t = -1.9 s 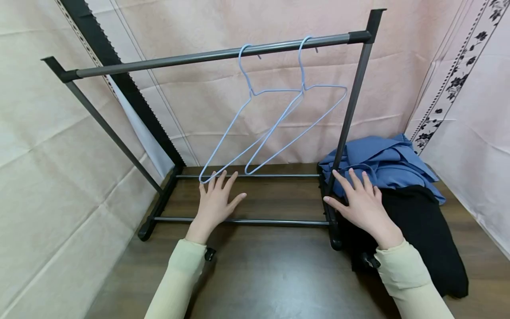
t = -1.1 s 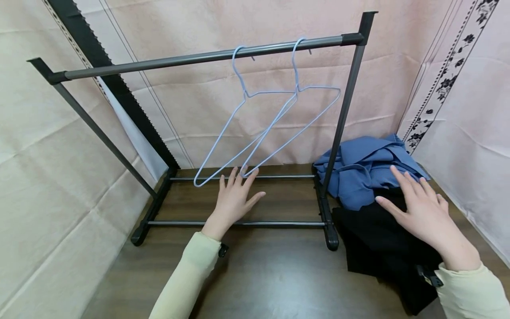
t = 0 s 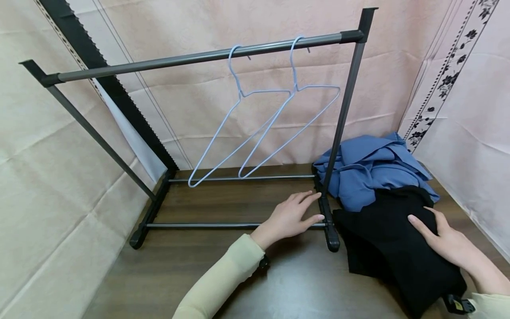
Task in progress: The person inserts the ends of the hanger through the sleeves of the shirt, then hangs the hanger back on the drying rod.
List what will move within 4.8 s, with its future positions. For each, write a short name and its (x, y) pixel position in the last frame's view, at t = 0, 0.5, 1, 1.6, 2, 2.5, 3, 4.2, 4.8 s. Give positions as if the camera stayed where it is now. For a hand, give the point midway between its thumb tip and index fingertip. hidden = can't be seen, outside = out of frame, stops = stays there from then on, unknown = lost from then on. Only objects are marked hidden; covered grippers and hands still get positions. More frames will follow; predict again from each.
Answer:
black shirt: (400, 243) (398, 243) (392, 244) (393, 245) (393, 243) (388, 240) (373, 230) (297, 219) (286, 230)
left hand: (320, 205) (343, 216) (358, 223) (369, 228) (371, 227) (369, 220) (349, 214) (276, 211) (261, 217)

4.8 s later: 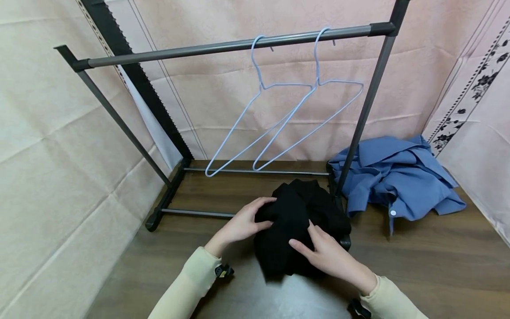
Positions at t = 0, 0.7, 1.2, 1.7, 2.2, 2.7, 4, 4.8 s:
black shirt: (298, 226) (285, 228) (291, 226) (290, 231) (288, 232) (291, 215) (287, 218) (288, 230)
left hand: (273, 211) (252, 205) (275, 217) (278, 219) (266, 216) (254, 198) (252, 195) (263, 223)
right hand: (297, 226) (321, 205) (311, 210) (306, 215) (309, 213) (340, 186) (341, 192) (316, 228)

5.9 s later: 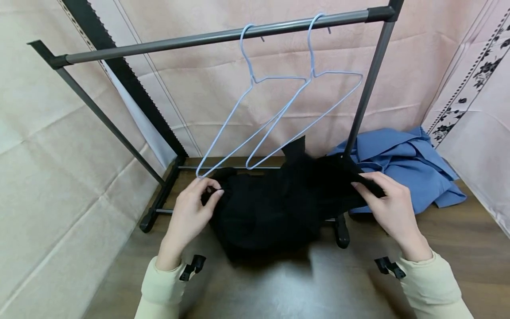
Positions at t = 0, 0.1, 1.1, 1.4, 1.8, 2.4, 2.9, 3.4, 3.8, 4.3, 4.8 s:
black shirt: (280, 202) (279, 205) (278, 227) (279, 229) (272, 202) (280, 238) (285, 240) (285, 242) (282, 239) (282, 228) (281, 229)
left hand: (222, 192) (222, 195) (250, 203) (249, 207) (210, 182) (226, 236) (242, 200) (272, 213) (271, 214) (267, 203) (275, 188)
right hand: (351, 182) (348, 183) (308, 213) (307, 213) (344, 181) (360, 224) (362, 205) (341, 216) (338, 202) (340, 192) (335, 197)

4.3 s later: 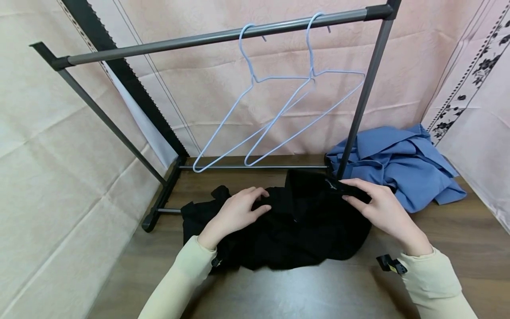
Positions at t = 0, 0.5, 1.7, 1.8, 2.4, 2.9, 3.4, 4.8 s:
left hand: (267, 201) (275, 186) (280, 189) (280, 188) (281, 190) (269, 187) (273, 186) (270, 195)
right hand: (340, 190) (335, 195) (326, 199) (327, 199) (335, 198) (328, 199) (329, 200) (328, 194)

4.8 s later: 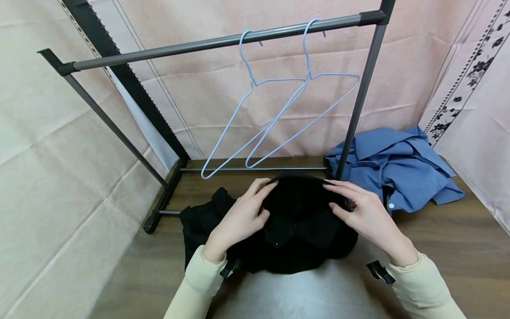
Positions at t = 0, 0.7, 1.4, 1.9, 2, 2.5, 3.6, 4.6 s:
left hand: (270, 195) (262, 195) (252, 197) (259, 199) (261, 197) (262, 194) (259, 193) (256, 192)
right hand: (326, 194) (333, 193) (345, 196) (327, 199) (325, 198) (322, 194) (341, 166) (315, 113)

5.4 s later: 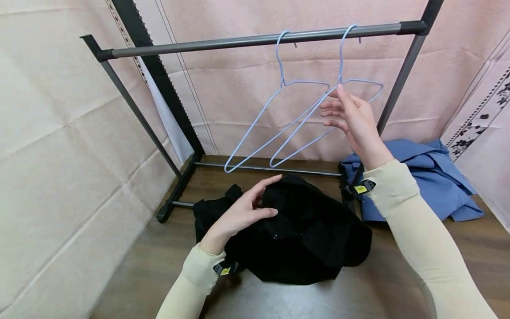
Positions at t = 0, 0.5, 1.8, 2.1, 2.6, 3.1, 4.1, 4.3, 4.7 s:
light blue wire hanger: (334, 105) (331, 103) (344, 105) (354, 103) (355, 99) (352, 101) (367, 149) (374, 154) (391, 164)
right hand: (330, 90) (320, 85) (329, 79) (333, 77) (335, 73) (337, 71) (359, 122) (369, 131) (384, 143)

